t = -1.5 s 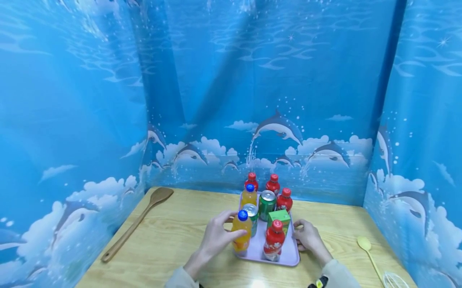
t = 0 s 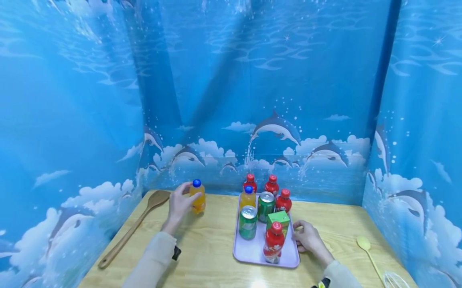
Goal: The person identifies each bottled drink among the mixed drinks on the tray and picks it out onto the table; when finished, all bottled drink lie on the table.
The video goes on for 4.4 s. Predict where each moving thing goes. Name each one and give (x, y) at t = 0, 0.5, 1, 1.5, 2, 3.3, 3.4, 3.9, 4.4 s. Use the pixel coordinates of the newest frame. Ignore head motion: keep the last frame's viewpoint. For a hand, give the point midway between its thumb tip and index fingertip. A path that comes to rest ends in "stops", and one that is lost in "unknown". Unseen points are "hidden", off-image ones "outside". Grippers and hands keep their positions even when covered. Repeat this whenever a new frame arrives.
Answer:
orange soda bottle with blue cap: (198, 198) (190, 193) stops
orange soda bottle with blue cap: (248, 201) (248, 201) (248, 201) (248, 201) (248, 201) (240, 194) (239, 192) (232, 186) (221, 185)
left hand: (197, 189) (187, 183) (189, 174) (225, 173) (244, 190) (240, 184) (239, 182) (230, 176) (217, 176)

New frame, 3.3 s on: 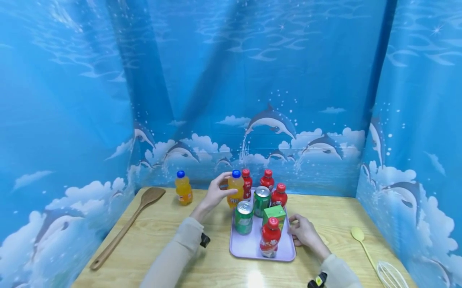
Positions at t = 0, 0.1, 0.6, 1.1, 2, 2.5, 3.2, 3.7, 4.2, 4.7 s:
orange soda bottle with blue cap: (235, 190) (234, 189) (228, 183) (216, 182) (206, 185) stops
left hand: (235, 180) (234, 179) (225, 172) (212, 172) (203, 176) (202, 178) (203, 163) (235, 173) (263, 209) (272, 231)

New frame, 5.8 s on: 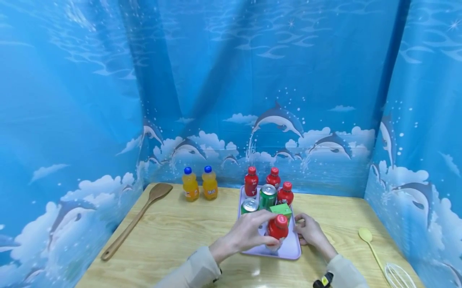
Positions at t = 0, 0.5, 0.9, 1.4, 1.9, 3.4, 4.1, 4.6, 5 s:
red drink bottle with red cap: (276, 234) (272, 221) (263, 206) (241, 183) (229, 175) (228, 185) stops
left hand: (279, 229) (274, 213) (262, 196) (239, 175) (228, 167) (228, 179) (227, 178) (225, 161) (238, 155)

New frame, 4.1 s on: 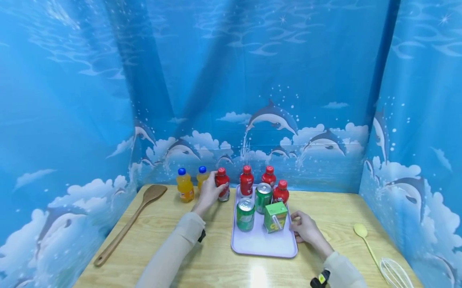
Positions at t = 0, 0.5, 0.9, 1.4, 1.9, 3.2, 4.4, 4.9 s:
red drink bottle with red cap: (246, 182) (246, 182) (246, 182) (246, 182) (246, 182) (248, 179) (242, 170) (226, 174)
left hand: (222, 178) (219, 161) (232, 155) (242, 165) (246, 176) (249, 174) (241, 162) (227, 166)

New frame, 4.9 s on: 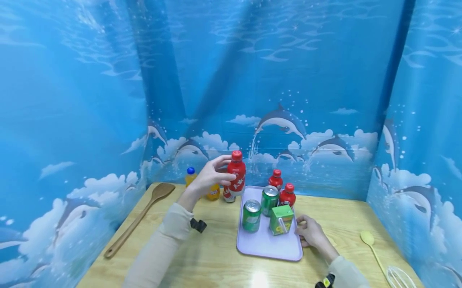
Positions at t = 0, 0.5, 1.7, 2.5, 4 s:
red drink bottle with red cap: (236, 173) (212, 179) (183, 196) stops
left hand: (236, 166) (211, 173) (182, 190) (179, 192) (262, 169)

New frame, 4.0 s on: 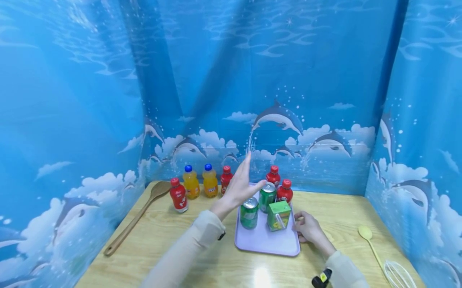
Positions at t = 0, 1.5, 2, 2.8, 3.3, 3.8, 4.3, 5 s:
red drink bottle with red cap: (284, 194) (286, 194) (288, 194) (292, 180) (286, 177) (281, 174) (271, 175) (244, 173)
left hand: (258, 166) (285, 194) (287, 194) (295, 175) (291, 170) (284, 166) (271, 165) (245, 164)

